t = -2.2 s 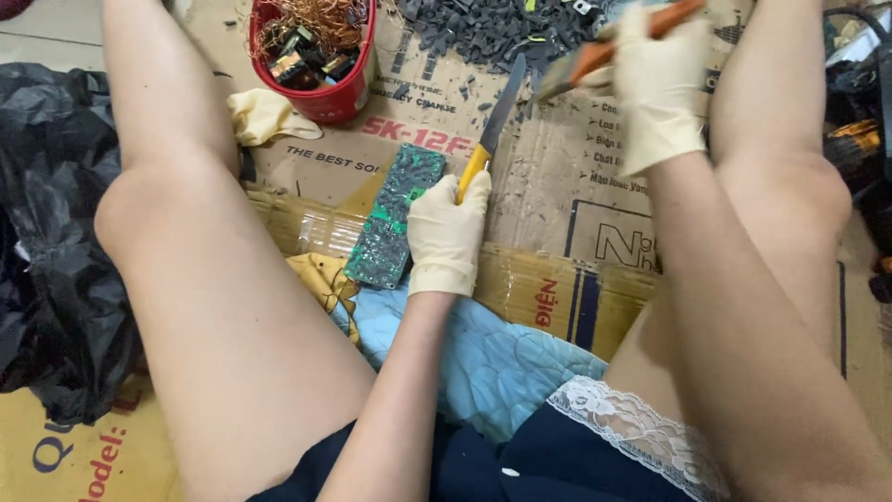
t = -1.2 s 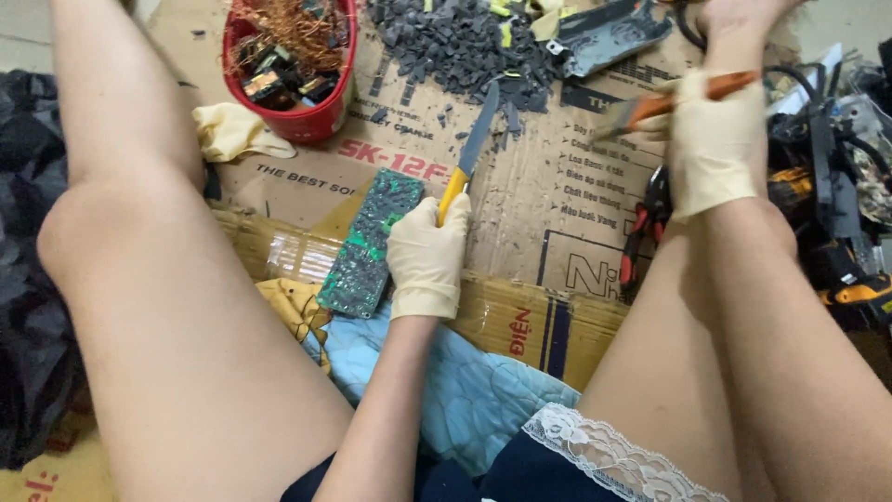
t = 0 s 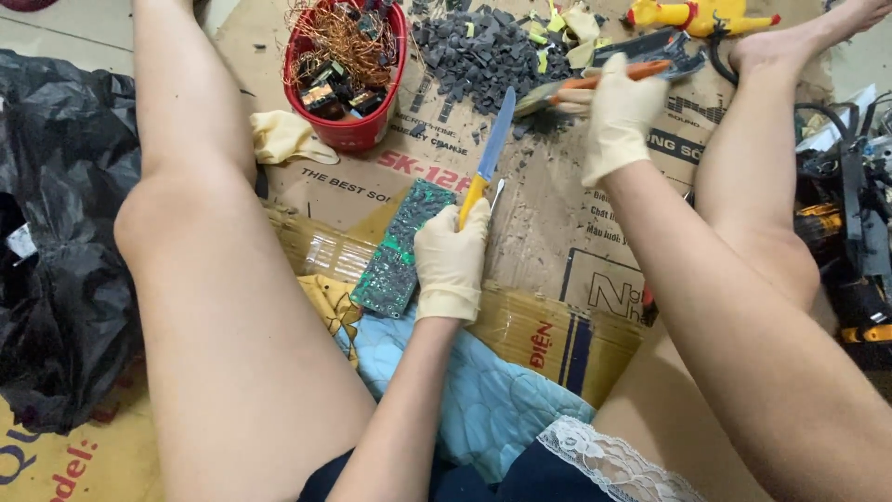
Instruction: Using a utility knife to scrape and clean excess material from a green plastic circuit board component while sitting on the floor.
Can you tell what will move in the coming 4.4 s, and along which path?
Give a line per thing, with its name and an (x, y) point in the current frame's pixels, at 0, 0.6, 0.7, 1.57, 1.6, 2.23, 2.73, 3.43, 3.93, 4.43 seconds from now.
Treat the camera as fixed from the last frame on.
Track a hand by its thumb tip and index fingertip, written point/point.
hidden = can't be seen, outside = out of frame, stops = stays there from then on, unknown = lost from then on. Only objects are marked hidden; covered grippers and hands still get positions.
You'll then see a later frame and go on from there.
yellow-handled knife: (484, 173) (466, 162) (461, 162) (441, 152) (442, 154) (447, 152) (448, 154) (445, 153) (566, 222) (586, 247)
orange-handled paintbrush: (588, 88) (548, 124) (534, 136) (510, 87) (512, 82) (515, 150) (558, 115) (636, 177) stops
green circuit board with gray coating: (401, 248) (401, 248) (401, 248) (401, 248) (401, 248) (401, 248) (401, 248) (401, 248) (401, 248) (429, 242)
left hand: (480, 205)/(472, 228) (466, 196)/(464, 222) (464, 196)/(461, 220) (447, 195)/(458, 206) (448, 196)/(457, 206) (453, 196)/(460, 202) (457, 193)/(461, 207) (449, 191)/(462, 208) (544, 264)/(526, 257) (402, 235)/(378, 246)
right hand: (615, 63)/(604, 69) (559, 100)/(541, 115) (552, 108)/(549, 127) (514, 84)/(506, 78) (527, 74)/(519, 69) (539, 135)/(528, 129) (563, 106)/(567, 106) (629, 207)/(665, 119) (540, 227)/(526, 233) (594, 218)/(570, 241)

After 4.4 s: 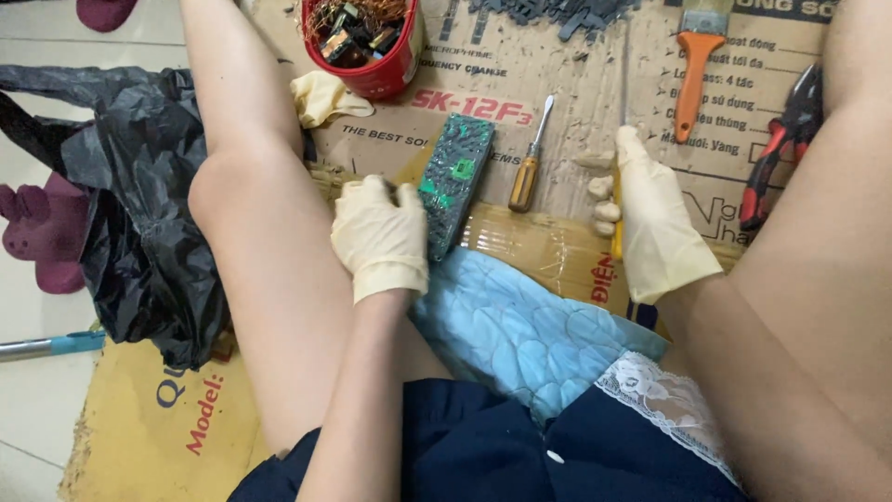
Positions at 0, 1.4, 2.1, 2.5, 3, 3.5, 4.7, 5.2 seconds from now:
yellow-handled knife: (619, 160) (501, 211) (505, 200) (492, 193) (501, 195) (511, 198) (573, 117) (510, 187)
green circuit board with gray coating: (449, 187) (481, 197) (484, 199) (477, 197) (486, 199) stops
left hand: (412, 185)/(394, 200) (506, 231)/(479, 230) (507, 237)/(483, 235) (504, 224)/(481, 230) (503, 224)/(482, 235) (505, 225)/(482, 231) stops
right hand: (622, 124)/(602, 157) (514, 223)/(522, 237) (512, 210)/(521, 225) (503, 201)/(504, 150) (544, 159)/(516, 136) (511, 202)/(514, 145) (580, 86)/(573, 129) (513, 195)/(510, 136)

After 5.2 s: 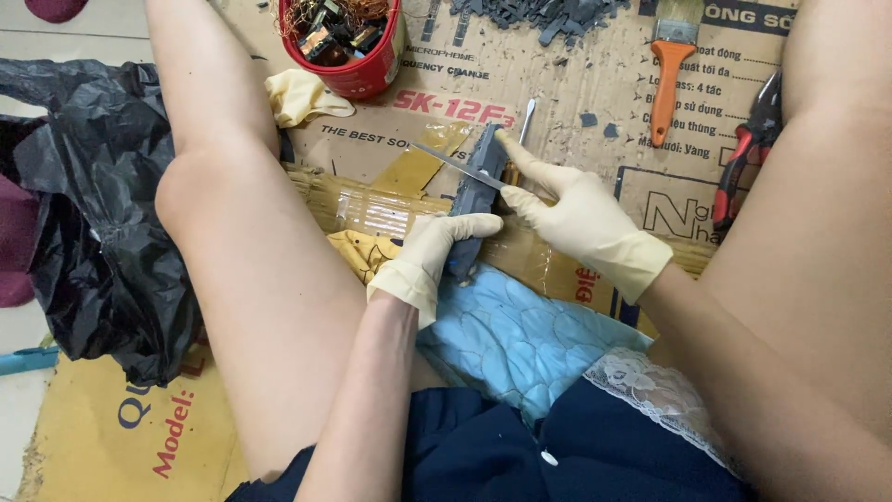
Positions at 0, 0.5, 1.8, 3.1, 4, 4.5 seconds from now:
yellow-handled knife: (503, 187) (495, 176) (513, 175) (613, 89) (518, 161) (521, 165)
left hand: (495, 228)/(473, 227) (501, 233)/(477, 232) (494, 227)/(481, 225) (486, 209)/(479, 228) (489, 236)/(475, 229) (488, 236)/(472, 230)
right hand: (506, 196)/(504, 136) (497, 188)/(487, 150) (522, 186)/(505, 137) (604, 71)/(606, 46) (523, 164)/(526, 120) (523, 173)/(525, 115)

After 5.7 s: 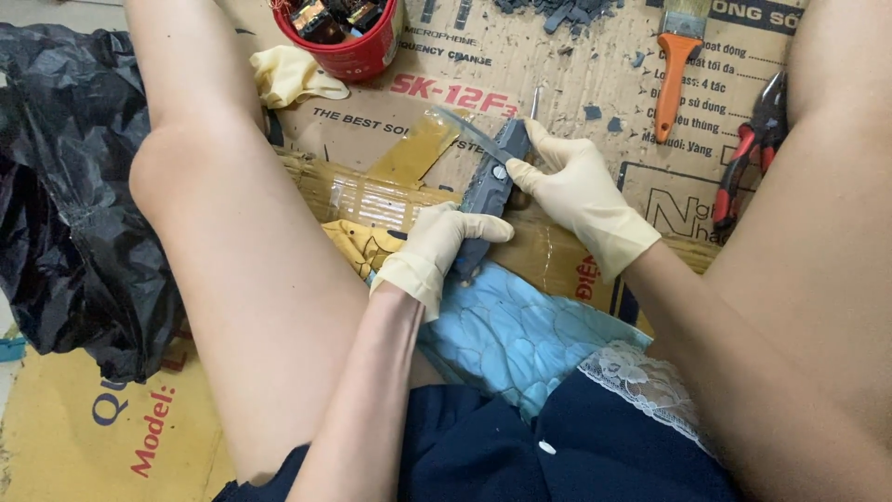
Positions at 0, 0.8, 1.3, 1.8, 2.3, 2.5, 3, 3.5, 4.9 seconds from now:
yellow-handled knife: (510, 162) (519, 152) (574, 113) (530, 160) (517, 161) (518, 163) (518, 162) (520, 163) (517, 150)
right hand: (500, 167)/(526, 120) (528, 161)/(515, 130) (579, 113)/(614, 84) (522, 155)/(534, 130) (510, 162)/(530, 119) (507, 164)/(530, 121) (510, 166)/(532, 122) (519, 169)/(524, 118) (515, 160)/(517, 131)

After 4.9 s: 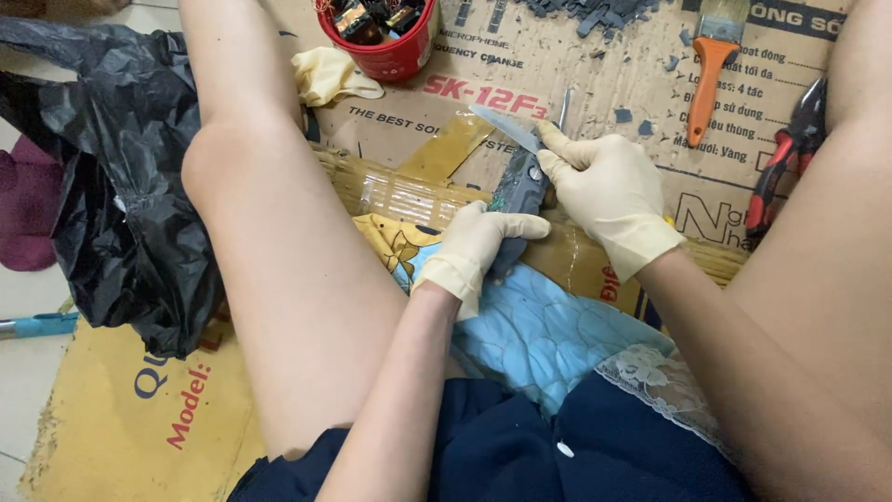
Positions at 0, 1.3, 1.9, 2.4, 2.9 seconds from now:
yellow-handled knife: (544, 151) (571, 165) (552, 154) (539, 152) (542, 151)
left hand: (545, 231)/(512, 225) (513, 219)/(512, 217) (528, 230)/(502, 226) (541, 230)/(504, 218) (540, 226)/(514, 230)
right hand: (542, 162)/(544, 132) (575, 160)/(568, 140) (554, 163)/(554, 113) (531, 155)/(549, 122) (542, 158)/(538, 129)

